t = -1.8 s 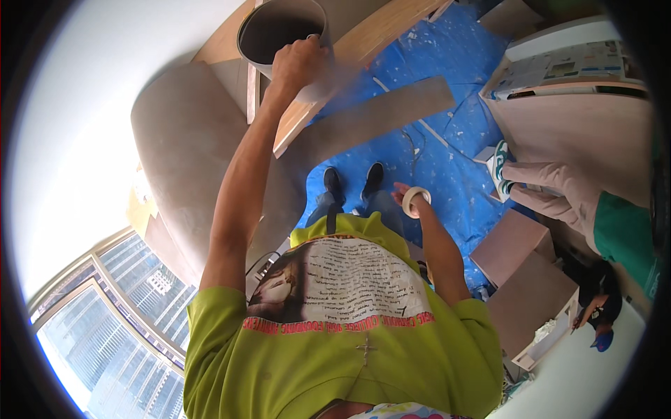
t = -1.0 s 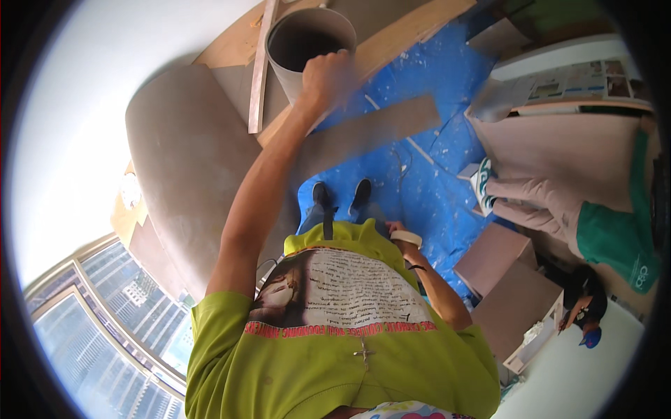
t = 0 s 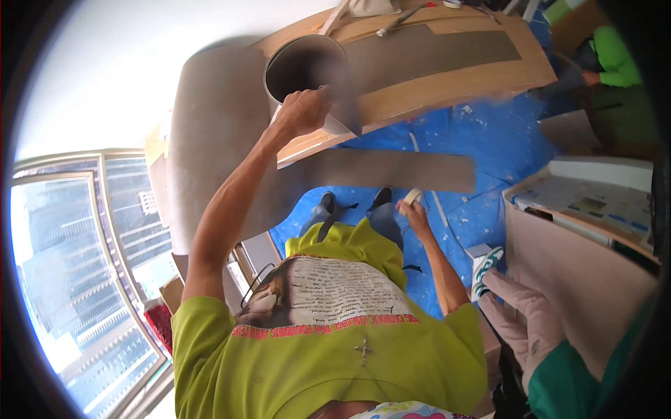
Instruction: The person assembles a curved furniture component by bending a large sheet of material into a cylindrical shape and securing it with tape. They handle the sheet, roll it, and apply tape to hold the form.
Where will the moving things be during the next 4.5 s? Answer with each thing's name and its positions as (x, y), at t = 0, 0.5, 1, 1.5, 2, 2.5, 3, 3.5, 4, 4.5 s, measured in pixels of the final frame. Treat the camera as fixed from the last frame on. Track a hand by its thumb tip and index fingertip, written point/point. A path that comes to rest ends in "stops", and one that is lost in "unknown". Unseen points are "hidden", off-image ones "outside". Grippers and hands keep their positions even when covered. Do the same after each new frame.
small rolled gray-brown laminate sheet: (312, 84) (342, 79) (394, 63) (370, 97) (371, 97) (356, 94) stops
white masking tape roll: (412, 198) (394, 112) (425, 71) (387, 92) (388, 92) (355, 76) stops
left hand: (333, 105)/(327, 94) (360, 69)/(350, 65) (343, 70)/(340, 70) (328, 121)/(322, 115) (362, 101)/(359, 90) (354, 88)/(350, 80) (365, 92)/(360, 88) (368, 94)/(364, 90) (368, 95)/(364, 90) (363, 91)/(359, 88)
right hand: (404, 203)/(398, 204) (379, 114)/(382, 105) (405, 79)/(410, 65) (379, 109)/(381, 101) (381, 110)/(382, 101) (357, 85)/(354, 85) (359, 69)/(355, 55) (356, 75)/(349, 67) (351, 67)/(350, 64) (359, 73)/(352, 60)

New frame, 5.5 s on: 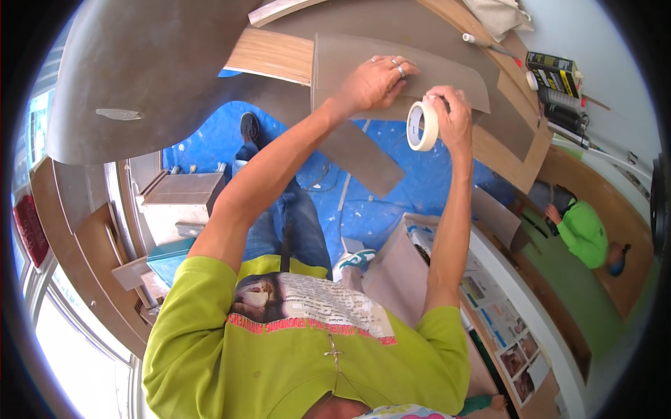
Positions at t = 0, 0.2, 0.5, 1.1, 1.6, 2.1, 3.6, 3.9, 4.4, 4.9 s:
small rolled gray-brown laminate sheet: (398, 79) (398, 79) (391, 84) (386, 84) (387, 82) (390, 78) (393, 77) stops
white masking tape roll: (421, 126) (425, 122) (428, 93) (421, 106) (422, 105) (416, 91) (414, 127) (418, 136) (415, 140) (408, 151)
left hand: (405, 83)/(414, 71) (407, 94)/(413, 77) (411, 118)/(417, 93) (405, 128)/(420, 119) (402, 125)/(421, 117) (401, 118)/(419, 108) (405, 69)/(402, 63) (408, 77)/(405, 77) (406, 80)/(409, 70) (403, 94)/(415, 75)
right hand: (437, 97)/(433, 92) (436, 86)/(434, 83) (430, 68)/(426, 65) (422, 59)/(420, 59) (418, 58)/(422, 53) (419, 82)/(431, 81) (408, 133)/(403, 129) (411, 136)/(409, 144) (407, 139)/(405, 141) (415, 129)/(411, 129)

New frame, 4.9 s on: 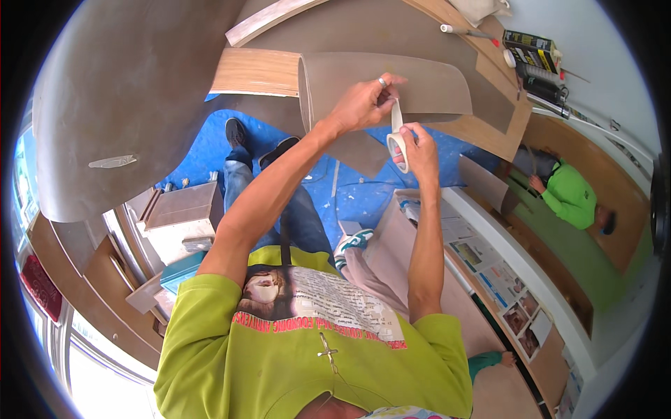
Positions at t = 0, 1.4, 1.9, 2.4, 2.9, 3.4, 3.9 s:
white masking tape roll: (398, 151) (430, 117) (425, 113) (423, 112) (429, 130) (413, 138) (401, 145)
left hand: (391, 102)/(401, 83) (388, 123)/(396, 117) (388, 125)/(396, 119) (390, 120)/(396, 112) (387, 119)/(395, 111) (388, 109)/(395, 102) (384, 98)/(392, 93)
right hand: (404, 131)/(399, 129) (415, 92)/(420, 95) (417, 91)/(400, 64) (415, 92)/(430, 78) (430, 104)/(435, 98) (421, 116)/(429, 112) (412, 129)/(420, 123)

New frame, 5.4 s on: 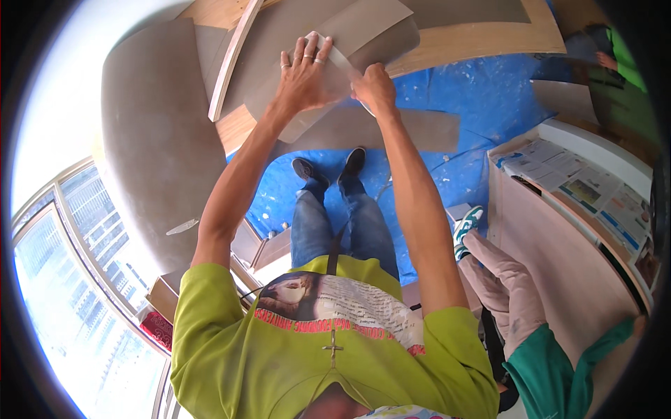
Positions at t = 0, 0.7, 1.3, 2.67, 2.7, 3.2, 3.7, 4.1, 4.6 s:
small rolled gray-brown laminate sheet: (330, 61) (330, 55) (330, 50) (339, 36) (332, 36) (335, 38) (326, 34) (324, 39) (332, 35)
white masking tape roll: (366, 101) (358, 90) (364, 82) (347, 81) (341, 80) (346, 87) (328, 131) (365, 85) (425, 40)
right hand: (350, 74)/(366, 82) (349, 77)/(370, 64) (345, 70)/(365, 67) (336, 64)/(343, 65) (335, 62)/(341, 64) (344, 63)/(340, 69) (341, 104)/(336, 108) (351, 59)/(380, 61) (403, 25)/(429, 18)

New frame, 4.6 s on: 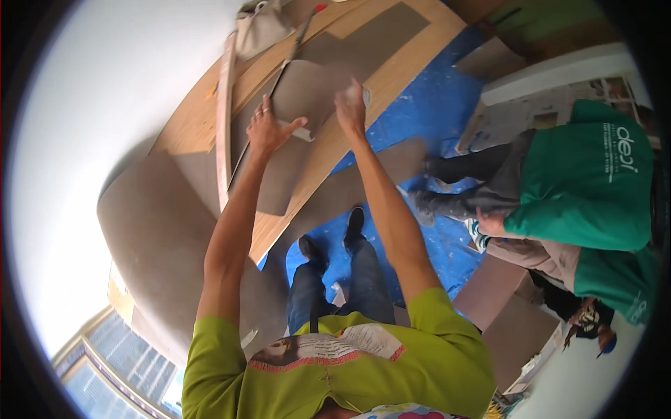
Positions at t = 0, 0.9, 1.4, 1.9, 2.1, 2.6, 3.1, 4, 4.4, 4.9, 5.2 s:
small rolled gray-brown laminate sheet: (291, 128) (313, 104) (364, 29) (338, 45) (356, 95) (319, 415) (325, 397) (298, 329) (303, 323) stops
white masking tape roll: (359, 96) (376, 38) outside (366, 134) (342, 256) outside (304, 406) (301, 323) (310, 355) (274, 393) (284, 418)
left hand: (305, 123)/(262, 98) (286, 143)/(250, 122) (330, 263)/(311, 248) (316, 272)/(300, 262) (328, 270)/(315, 260) (355, 311)/(350, 311) (389, 304)/(387, 303) (382, 310)/(381, 308) (339, 350)/(336, 345) (250, 384)/(238, 371) (170, 366)/(162, 352)
right hand: (338, 93)/(353, 77) (332, 60)/(325, 54) (364, 15)/outside outside outside outside (320, 402)/(310, 399) (313, 323)/(309, 325) (316, 352)/(304, 354) (284, 388)/(270, 391) (295, 411)/(276, 416)

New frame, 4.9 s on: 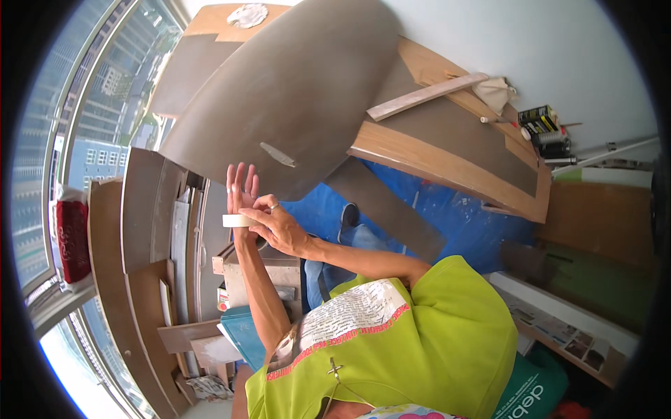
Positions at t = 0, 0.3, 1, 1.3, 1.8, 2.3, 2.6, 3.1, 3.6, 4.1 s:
white masking tape roll: (240, 220) (256, 243) (349, 167) (202, 244) (142, 274) hidden hidden hidden hidden hidden
long pale wooden strip: (430, 94) (430, 94) (430, 94) (430, 94) (430, 94) (430, 94) (427, 91) (438, 79) (475, 82) hidden
left hand: (229, 185)/(233, 166) (256, 62)/(256, 56) (367, 40)/(366, 37) (351, 134)/(352, 133) (296, 210)/(295, 208) (253, 218)/(240, 213) (263, 217)/(247, 215) (252, 224)/(245, 221) (251, 215)/(249, 211) (262, 200)/(260, 197)
right hand: (254, 229)/(245, 213) (271, 252)/(260, 227) (361, 199)/(360, 151) (378, 190)/(381, 182) (359, 205)/(361, 204) (378, 176)/(383, 173) (389, 99)/(391, 109) (409, 83)/(405, 84) (452, 67)/(451, 69) (423, 153)/(422, 152)

